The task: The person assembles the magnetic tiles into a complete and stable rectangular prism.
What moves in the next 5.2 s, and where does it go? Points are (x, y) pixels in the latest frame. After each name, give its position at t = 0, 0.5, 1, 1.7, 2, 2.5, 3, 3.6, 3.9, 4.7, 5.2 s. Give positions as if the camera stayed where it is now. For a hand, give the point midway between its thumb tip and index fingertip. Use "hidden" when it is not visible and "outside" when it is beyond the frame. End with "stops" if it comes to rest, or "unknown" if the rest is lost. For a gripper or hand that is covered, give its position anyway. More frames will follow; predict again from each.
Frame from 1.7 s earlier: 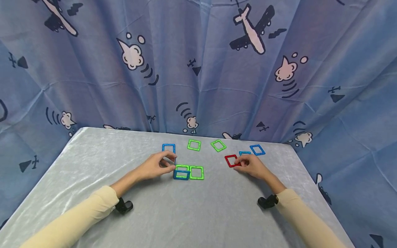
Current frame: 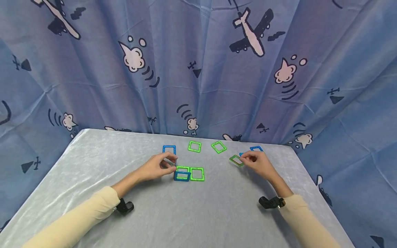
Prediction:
red and green square magnetic tile: (236, 161) (235, 163) (232, 163) (220, 165) (214, 168) (205, 174) (201, 176) (198, 177) stops
right hand: (246, 159) (245, 160) (242, 159) (229, 162) (223, 165) (214, 172) (210, 173) (206, 174) stops

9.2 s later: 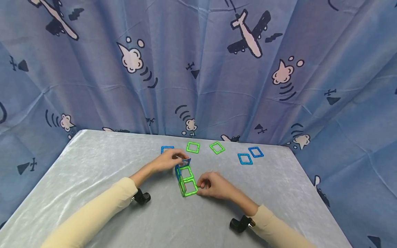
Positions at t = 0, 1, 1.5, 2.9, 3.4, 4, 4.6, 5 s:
right hand: (205, 190) (199, 191) (198, 191) (238, 165) (252, 162) (253, 162) stops

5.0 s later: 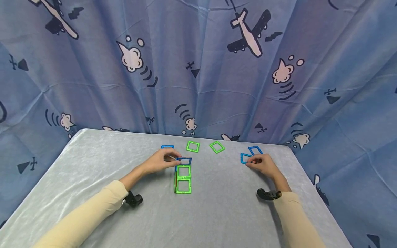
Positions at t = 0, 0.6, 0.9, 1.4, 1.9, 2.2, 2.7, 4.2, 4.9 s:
light blue square magnetic tile: (246, 159) (247, 158) (246, 159) (243, 159) (235, 162) (230, 164) (224, 164) (202, 170) (200, 169)
right hand: (253, 163) (253, 161) (254, 159) (253, 156) (245, 158) (240, 160) (234, 161) (213, 166) (211, 166)

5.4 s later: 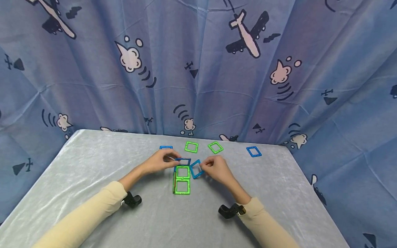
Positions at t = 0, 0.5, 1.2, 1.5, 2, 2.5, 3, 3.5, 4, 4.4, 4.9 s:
right hand: (207, 166) (207, 167) (206, 167) (206, 167) (203, 167) (202, 167) (202, 167) (199, 166) (197, 166) (200, 165) (205, 164)

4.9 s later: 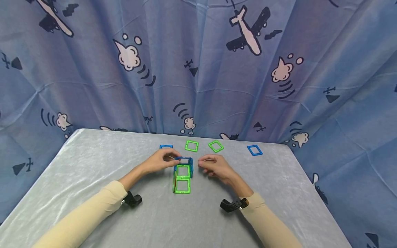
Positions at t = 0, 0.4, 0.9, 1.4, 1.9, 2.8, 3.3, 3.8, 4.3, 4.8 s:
right hand: (205, 163) (214, 157) (240, 149) (258, 151) (261, 152) (259, 152) (259, 154) (259, 155) (263, 154) (263, 153)

